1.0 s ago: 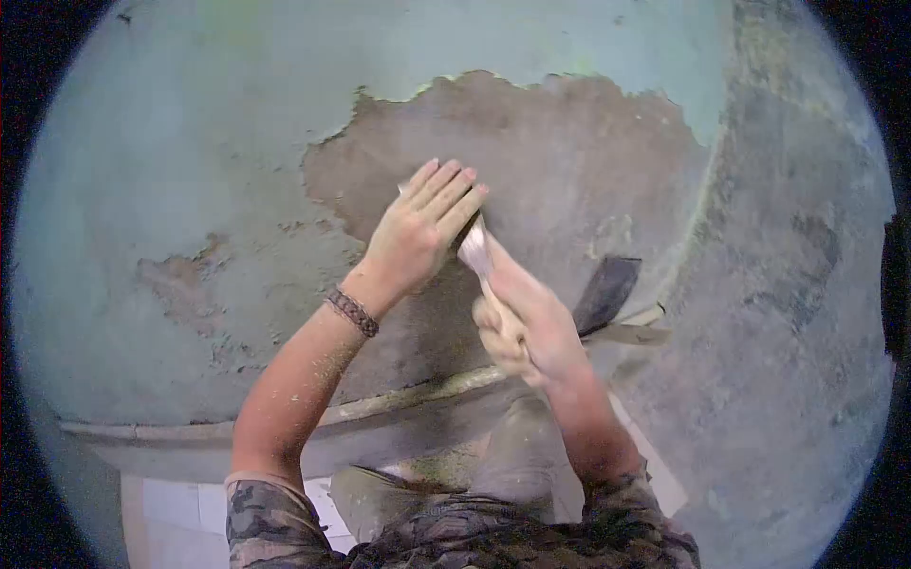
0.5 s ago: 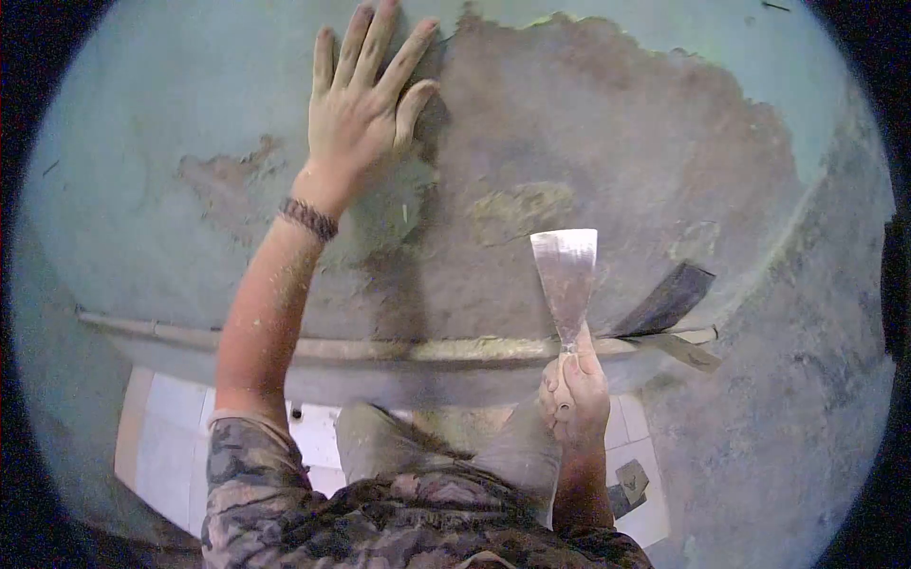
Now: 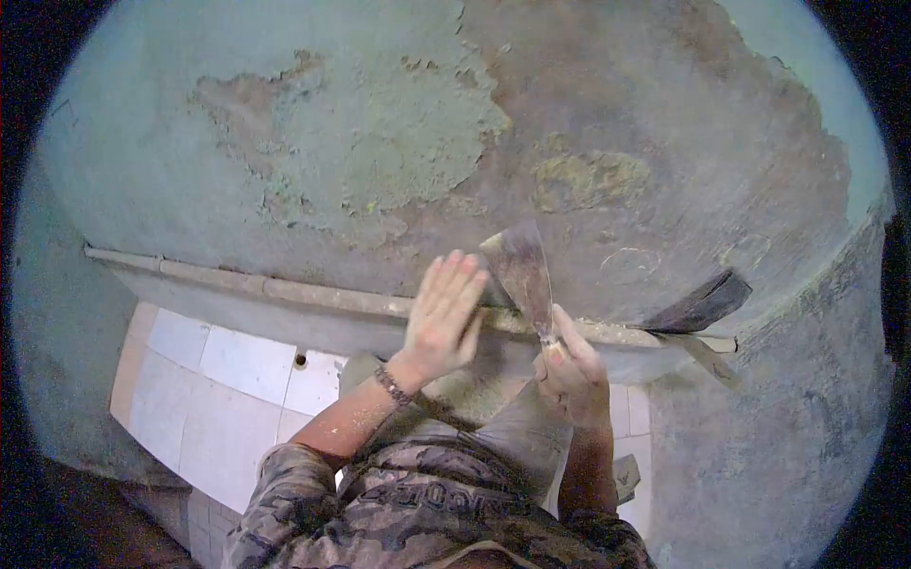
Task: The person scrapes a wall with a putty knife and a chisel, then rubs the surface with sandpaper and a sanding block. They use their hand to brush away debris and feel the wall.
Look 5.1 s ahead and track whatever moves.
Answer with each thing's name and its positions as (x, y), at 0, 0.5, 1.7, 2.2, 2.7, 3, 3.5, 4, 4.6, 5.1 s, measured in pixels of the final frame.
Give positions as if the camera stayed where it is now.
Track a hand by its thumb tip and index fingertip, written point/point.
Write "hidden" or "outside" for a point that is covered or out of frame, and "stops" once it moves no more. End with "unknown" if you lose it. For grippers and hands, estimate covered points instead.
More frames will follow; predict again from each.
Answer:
metal putty knife with wooden handle: (537, 303) (523, 285) (531, 323) (535, 323) (460, 311) (559, 325) (613, 306) (611, 302) (470, 255) (516, 281)
left hand: (475, 312)/(478, 269) (498, 306)/(503, 254) (539, 368)/(518, 307) (545, 375)/(532, 315) unknown
right hand: (554, 349)/(557, 311) (536, 324)/(536, 297) (551, 352)/(552, 337) (557, 347)/(556, 329) (489, 335)/(483, 316) (566, 347)/(563, 332) (629, 344)/(624, 328) (622, 330)/(616, 313) (519, 305)/(519, 285) (531, 322)/(533, 297)

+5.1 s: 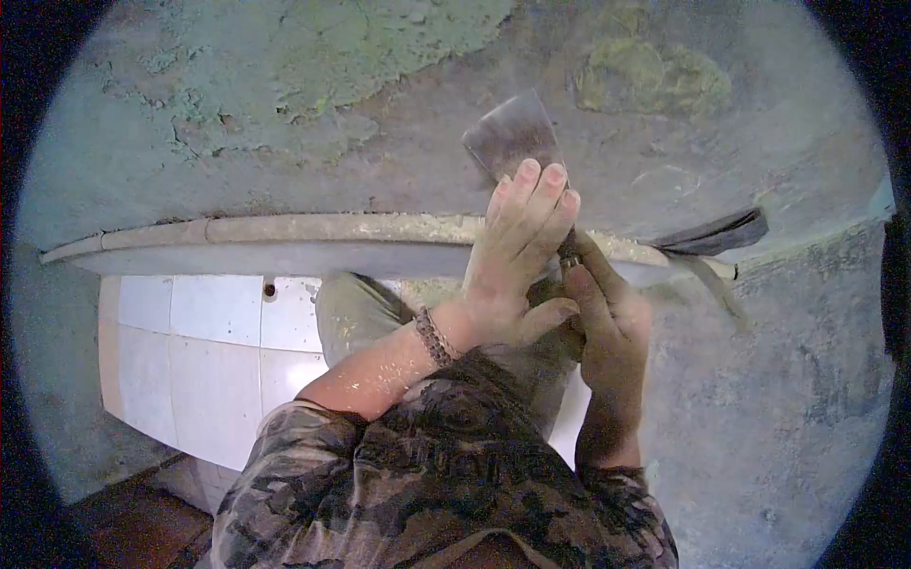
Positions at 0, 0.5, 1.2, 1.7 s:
metal putty knife with wooden handle: (544, 202) (520, 180) (407, 232) (415, 231)
left hand: (568, 300)/(556, 183) (534, 262)/(541, 171) (489, 286)/(410, 209) (474, 294)/(403, 215)
right hand: (564, 261)/(562, 222) (551, 266)/(545, 228) (459, 269)/(455, 240) (457, 269)/(457, 243)

